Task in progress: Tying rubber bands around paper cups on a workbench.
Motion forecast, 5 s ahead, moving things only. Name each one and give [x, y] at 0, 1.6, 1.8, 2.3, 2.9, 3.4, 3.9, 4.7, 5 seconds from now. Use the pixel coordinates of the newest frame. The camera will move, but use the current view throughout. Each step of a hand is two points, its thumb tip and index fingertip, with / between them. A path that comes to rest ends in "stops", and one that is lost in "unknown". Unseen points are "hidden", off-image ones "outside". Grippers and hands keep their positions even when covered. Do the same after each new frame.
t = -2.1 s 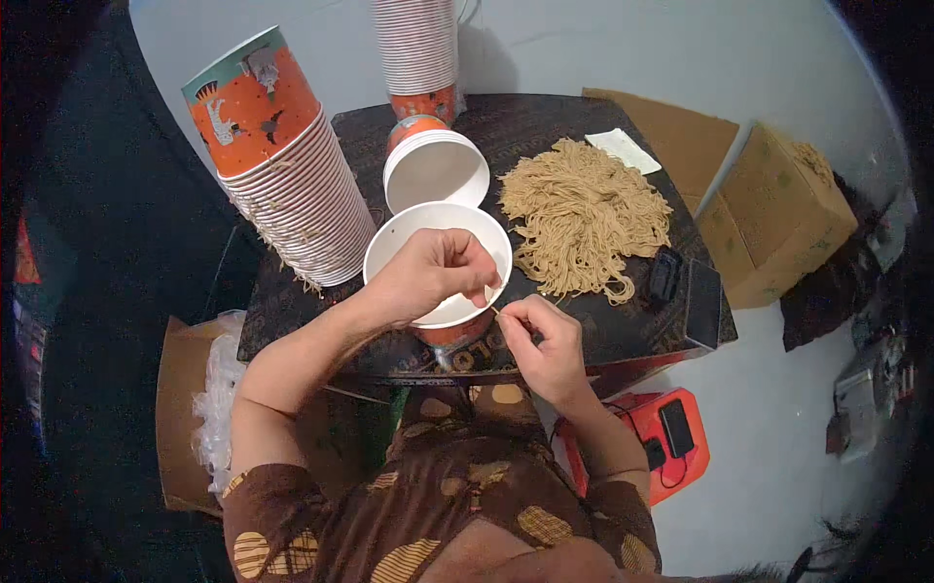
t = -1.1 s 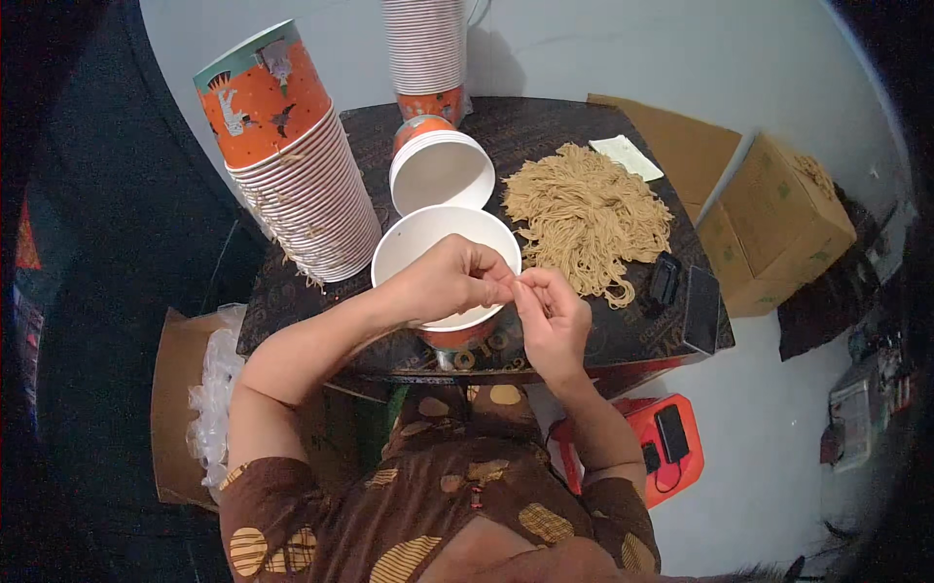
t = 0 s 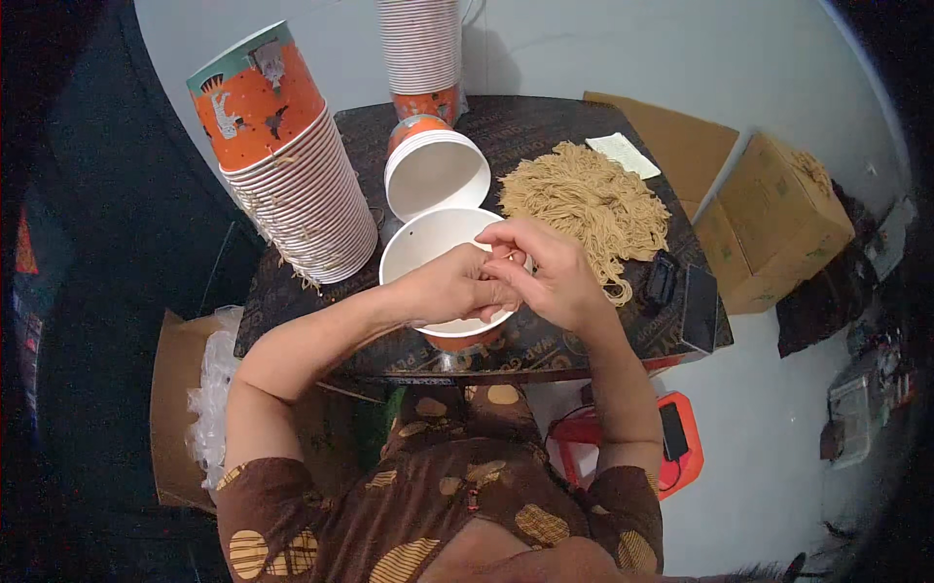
piece of tan twine: [518, 262] [523, 281] [521, 282] [522, 290] [522, 299] [508, 300] [512, 314] [489, 338] [487, 341]
left hand: [519, 296]/[506, 310] [515, 287]/[514, 300] [521, 291]/[513, 307] [521, 297]/[500, 319] [511, 313]/[501, 321] [500, 313]/[498, 316] [499, 315]/[495, 302] [463, 345]/[473, 327] [458, 348]/[473, 329]
right hand: [497, 266]/[488, 238] [525, 298]/[530, 297] [518, 299]/[527, 297] [515, 307]/[525, 305] [515, 318]/[517, 317] [520, 307]/[522, 291] [527, 305]/[519, 297] [493, 319]/[483, 327] [485, 320]/[483, 328]

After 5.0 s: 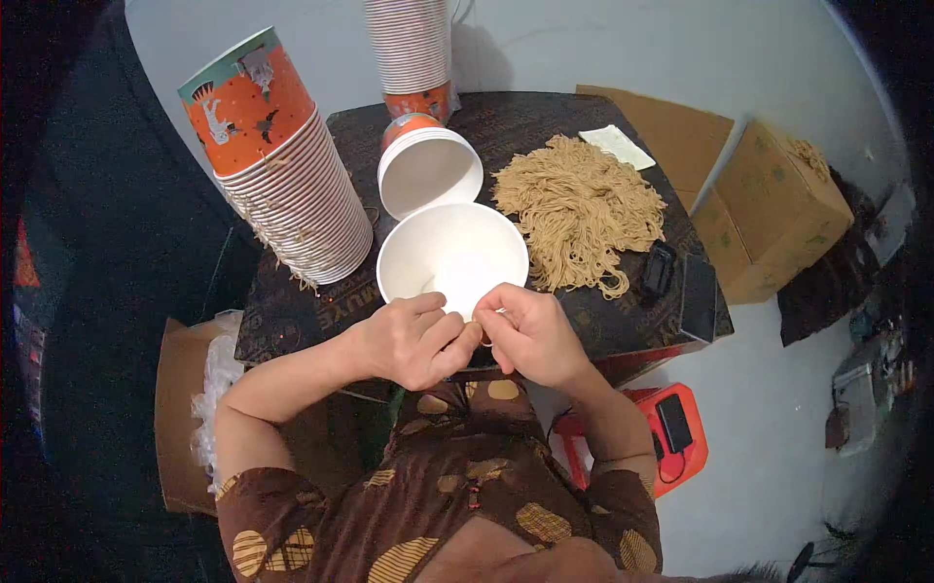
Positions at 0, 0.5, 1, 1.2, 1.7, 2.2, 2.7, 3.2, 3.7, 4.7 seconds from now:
piece of tan twine: [483, 335] [488, 313] [489, 312] [492, 320] [515, 299] [511, 308] [501, 314] stops
left hand: [455, 344]/[468, 324] [459, 341]/[466, 329] [461, 342]/[463, 328] [470, 327]/[469, 315] [489, 303]/[482, 306] [488, 306]/[480, 306] [486, 317]/[482, 313] [491, 318]/[485, 316] [494, 316]/[485, 318] [493, 326]/[492, 313]
right hand: [480, 314]/[478, 322] [497, 301]/[504, 293] [503, 302]/[510, 295] [509, 303]/[510, 300] [541, 310]/[536, 301] [524, 324]/[531, 309] [511, 312]/[516, 305] [512, 310]/[514, 305] [514, 319]/[512, 307] [510, 315]/[509, 311]

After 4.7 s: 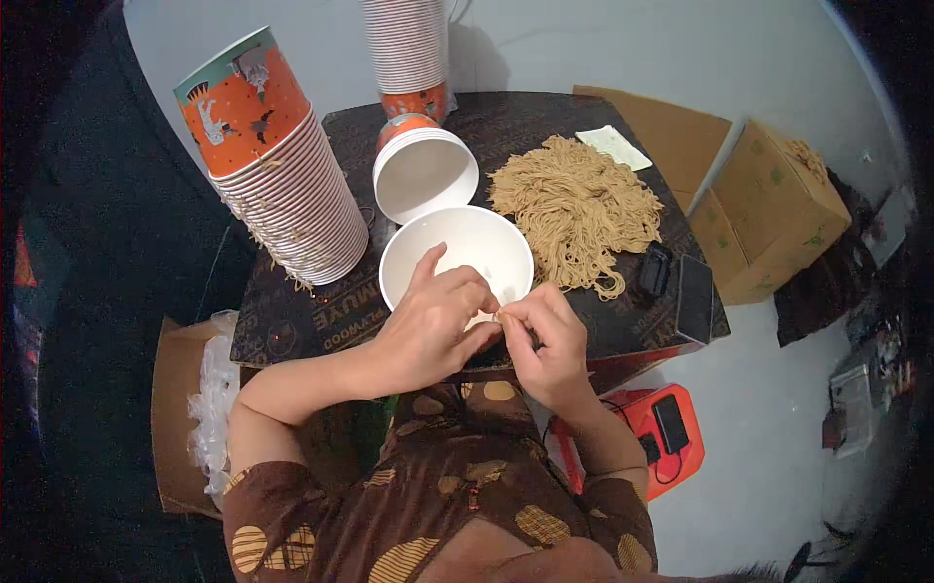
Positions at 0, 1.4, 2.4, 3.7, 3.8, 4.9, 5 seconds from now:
orange printed paper cup: [457, 274] [461, 273] [446, 265] [447, 269] [447, 269] [430, 270] [429, 270]
piece of tan twine: [496, 315] [514, 334] [485, 285] [483, 303] [480, 303] [488, 308] [487, 308]
left hand: [488, 327]/[487, 314] [389, 273]/[422, 258] [453, 296]/[488, 259] [459, 402]/[453, 398] [449, 388]/[445, 381] [403, 323]/[399, 306] [401, 322]/[398, 308]
right hand: [506, 317]/[504, 313] [541, 354]/[544, 355] [535, 358]/[521, 359] [474, 401]/[473, 383] [486, 391]/[488, 380] [488, 352]/[492, 350] [487, 351]/[491, 348]

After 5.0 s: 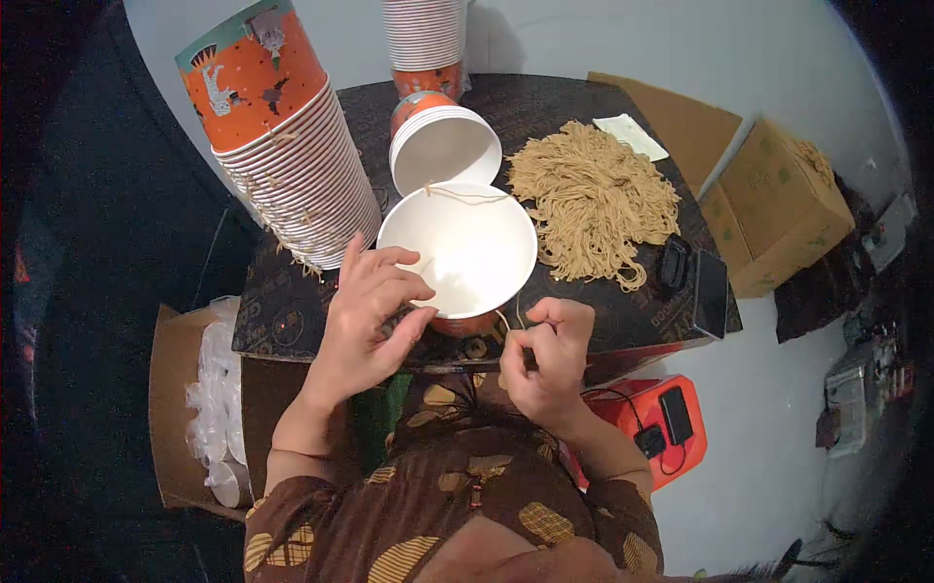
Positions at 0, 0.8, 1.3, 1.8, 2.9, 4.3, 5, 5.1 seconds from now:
orange printed paper cup: [457, 258] [456, 256] [453, 254] [453, 261] [455, 262] [448, 270] [435, 267] [433, 266]
piece of tan twine: [514, 299] [488, 201] [486, 200] [479, 205] [487, 209] [472, 213] [432, 246] [461, 249]
left hand: [426, 314]/[424, 298] [480, 306]/[483, 300] [473, 302]/[474, 299] [479, 293]/[473, 289] [497, 315]/[495, 313] [490, 322]/[485, 306] [478, 319]/[472, 309] [476, 323]/[471, 314]
right hand: [512, 343]/[519, 341] [500, 321]/[507, 319] [495, 320]/[502, 314] [506, 333]/[510, 325] [514, 297]/[509, 284] [503, 326]/[508, 312] [515, 314]/[506, 302] [516, 313]/[502, 299]

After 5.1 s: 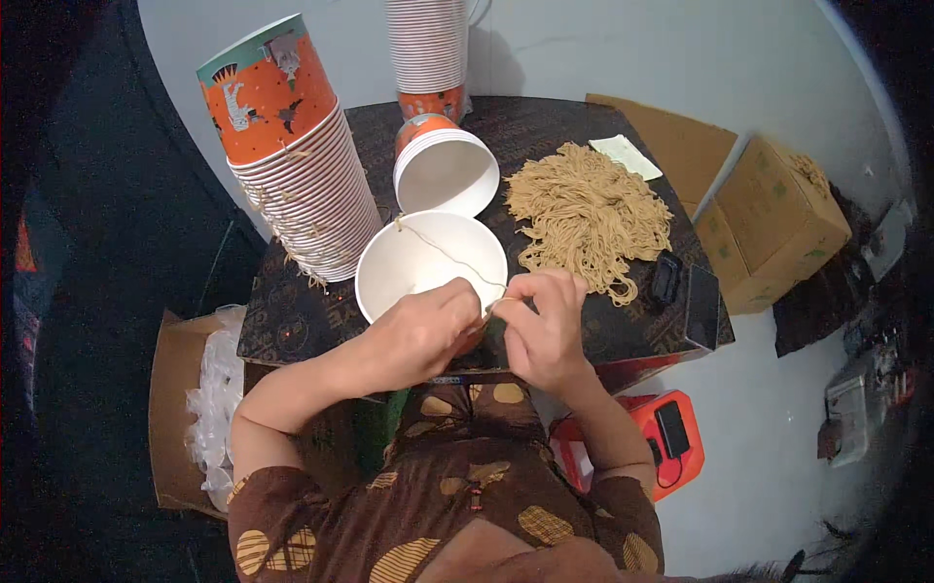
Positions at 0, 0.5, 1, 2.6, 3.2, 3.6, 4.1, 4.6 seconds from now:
piece of tan twine: [458, 262] [445, 269] [455, 267] [435, 255] [435, 252] [442, 253] [444, 263] [480, 275]
left hand: [472, 332]/[467, 322] [453, 345]/[454, 336] [457, 348]/[453, 336] [455, 311]/[450, 305] [461, 330]/[457, 327] [460, 323]/[459, 322] [464, 334]/[462, 322] [443, 320]/[442, 318]
right hand: [509, 323]/[496, 309] [487, 319]/[470, 306] [482, 326]/[482, 319] [482, 322]/[486, 315] [480, 322]/[487, 313] [477, 331]/[480, 323] [478, 330]/[479, 328] [517, 326]/[518, 326]

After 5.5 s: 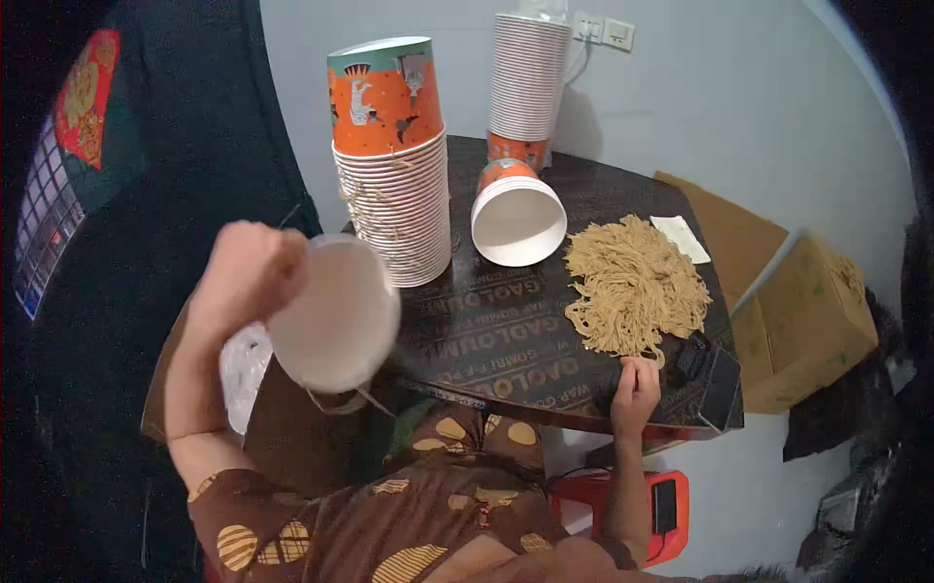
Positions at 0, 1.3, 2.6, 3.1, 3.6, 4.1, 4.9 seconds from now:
orange printed paper cup: [333, 313] [380, 91] stops
short stack of nested paper cups: [515, 201] [515, 201] [552, 213] [542, 210] [531, 204] [536, 212] [541, 227]
orange printed paper cup: [520, 226] [520, 226] [514, 230] [512, 236] [512, 239] [510, 249] [510, 302]
left hand: [293, 261]/[289, 258] [510, 183]/[505, 181] [496, 209]/[506, 193] [499, 204]/[503, 195] [503, 203]/[501, 198] [496, 219]/[493, 207] [497, 294]/[506, 271]
right hand: [632, 364]/[626, 363] [624, 369]/[621, 368] [621, 366]/[618, 364] [635, 369]/[630, 368] [616, 364]/[617, 356] [581, 386]/[579, 382] [570, 279]/[580, 283]

